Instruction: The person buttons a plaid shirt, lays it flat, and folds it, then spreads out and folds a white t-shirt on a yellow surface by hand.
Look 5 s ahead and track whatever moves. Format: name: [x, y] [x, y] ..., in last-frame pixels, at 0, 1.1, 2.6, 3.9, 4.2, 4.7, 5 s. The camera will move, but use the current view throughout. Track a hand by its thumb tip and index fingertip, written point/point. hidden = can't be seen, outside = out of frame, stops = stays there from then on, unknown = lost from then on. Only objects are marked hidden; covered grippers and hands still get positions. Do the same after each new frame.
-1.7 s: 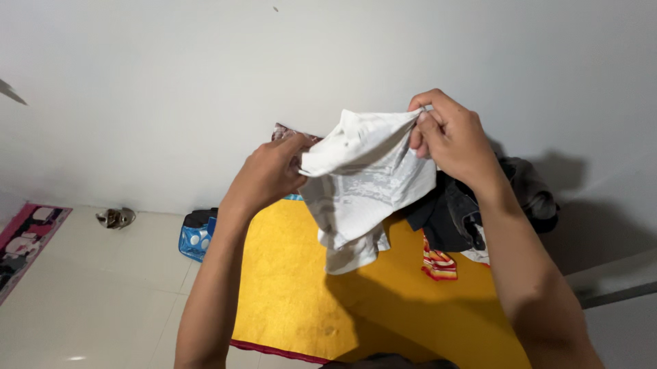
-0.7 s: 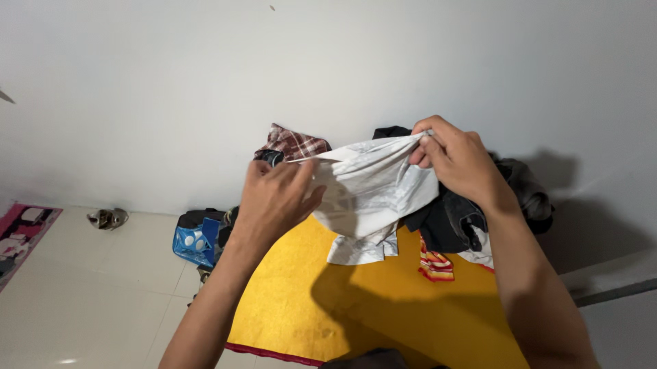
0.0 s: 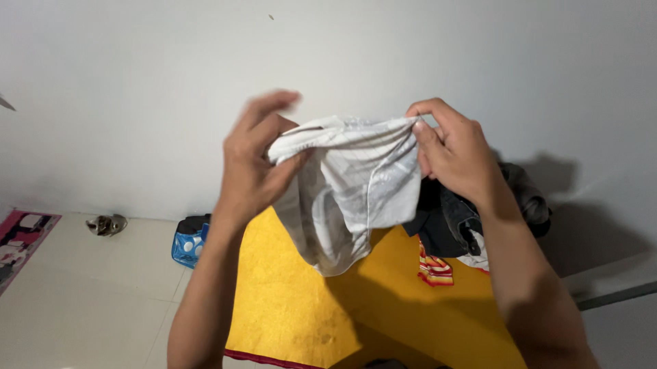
white t-shirt with grey pattern: [349, 190] [353, 287] [352, 283] [340, 282] [343, 282] [345, 279] [346, 277]
left hand: [312, 157]/[304, 139] [250, 292]/[238, 290] [410, 333]/[415, 326] [394, 315]/[401, 306] [397, 312]/[406, 304] [423, 280]/[421, 273] [424, 274]/[420, 269]
right hand: [416, 126]/[410, 122] [409, 290]/[406, 276] [450, 284]/[455, 278] [421, 282]/[417, 283] [425, 282]/[422, 273] stops

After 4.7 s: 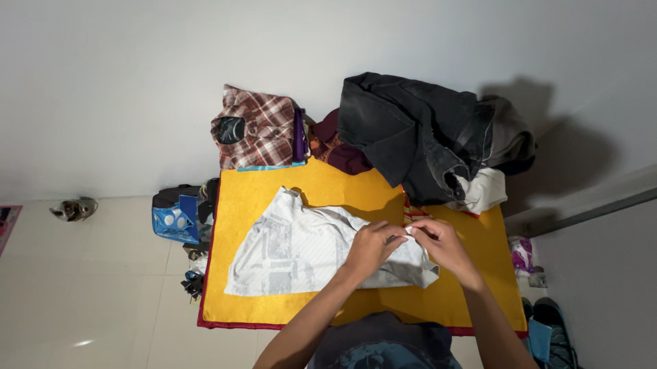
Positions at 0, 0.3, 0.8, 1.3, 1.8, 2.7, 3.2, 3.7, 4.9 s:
white t-shirt with grey pattern: [326, 249] [327, 247] [341, 255] [382, 235] [390, 198] [362, 257] [358, 258] [359, 264] [363, 269]
left hand: [405, 240]/[403, 234] [406, 235]/[402, 230] [346, 236]/[341, 234] [307, 223]/[307, 216] [253, 204]/[256, 189] [270, 229]/[259, 216] [259, 282]/[253, 285] [255, 295]/[250, 299] [301, 250]/[304, 238]
right hand: [412, 232]/[408, 228] [411, 238]/[409, 227] [446, 232]/[443, 223] [518, 198]/[516, 191] [541, 177]/[536, 176] [462, 221]/[469, 213] [457, 270]/[468, 266] [462, 280]/[470, 279] [456, 259]/[455, 257]

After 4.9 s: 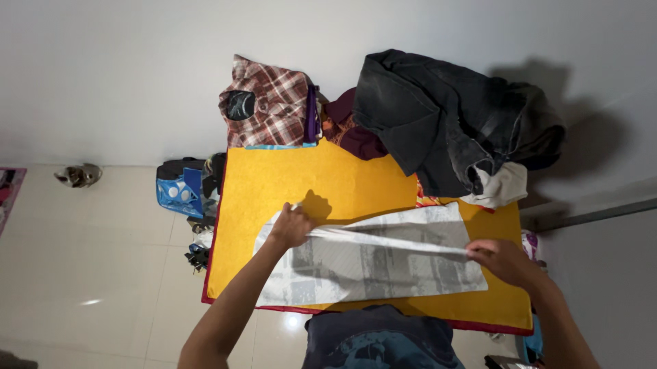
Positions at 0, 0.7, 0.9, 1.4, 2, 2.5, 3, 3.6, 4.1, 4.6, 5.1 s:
white t-shirt with grey pattern: [370, 258] [366, 260] [369, 262] [377, 249] [374, 142] [362, 227] [362, 260] [359, 246] [357, 239] [367, 239] [371, 237]
left hand: [306, 234]/[310, 223] [291, 245]/[293, 240] [270, 275]/[268, 271] [255, 253]/[258, 229] [165, 208]/[152, 177] [256, 317]/[256, 296] [244, 319]/[246, 303] [286, 210]/[287, 207] [283, 211]/[278, 194] [297, 214]/[296, 211] [303, 207]/[306, 187]
right hand: [468, 254]/[466, 252] [479, 283]/[476, 286] [490, 288]/[489, 292] [502, 215]/[505, 218] [622, 132]/[607, 131] [476, 285]/[475, 289] [489, 292]/[494, 299] [432, 215]/[432, 212] [425, 217]/[430, 208] [304, 204]/[307, 193] [315, 208]/[316, 204]

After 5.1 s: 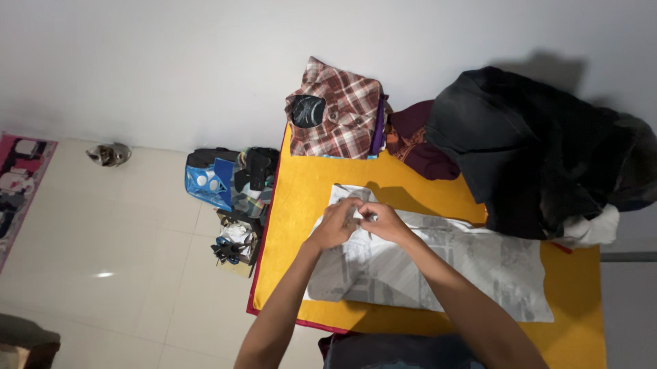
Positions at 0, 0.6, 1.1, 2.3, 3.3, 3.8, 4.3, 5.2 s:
white t-shirt with grey pattern: [423, 264] [428, 265] [431, 264] [425, 263] [419, 265] [421, 260] [415, 260] [446, 291]
left hand: [351, 223]/[357, 202] [348, 239]/[354, 226] [349, 226]/[357, 218] [350, 202]/[348, 198] [331, 194]/[329, 193] [324, 194]/[321, 193] [309, 201]/[308, 201] [268, 243]/[263, 235]
right hand: [361, 223]/[361, 219] [360, 205]/[360, 198] [347, 194]/[347, 191] [353, 200]/[353, 194] [519, 245]/[526, 243] [518, 241]/[523, 233] [521, 241]/[522, 236] [623, 273]/[625, 262]

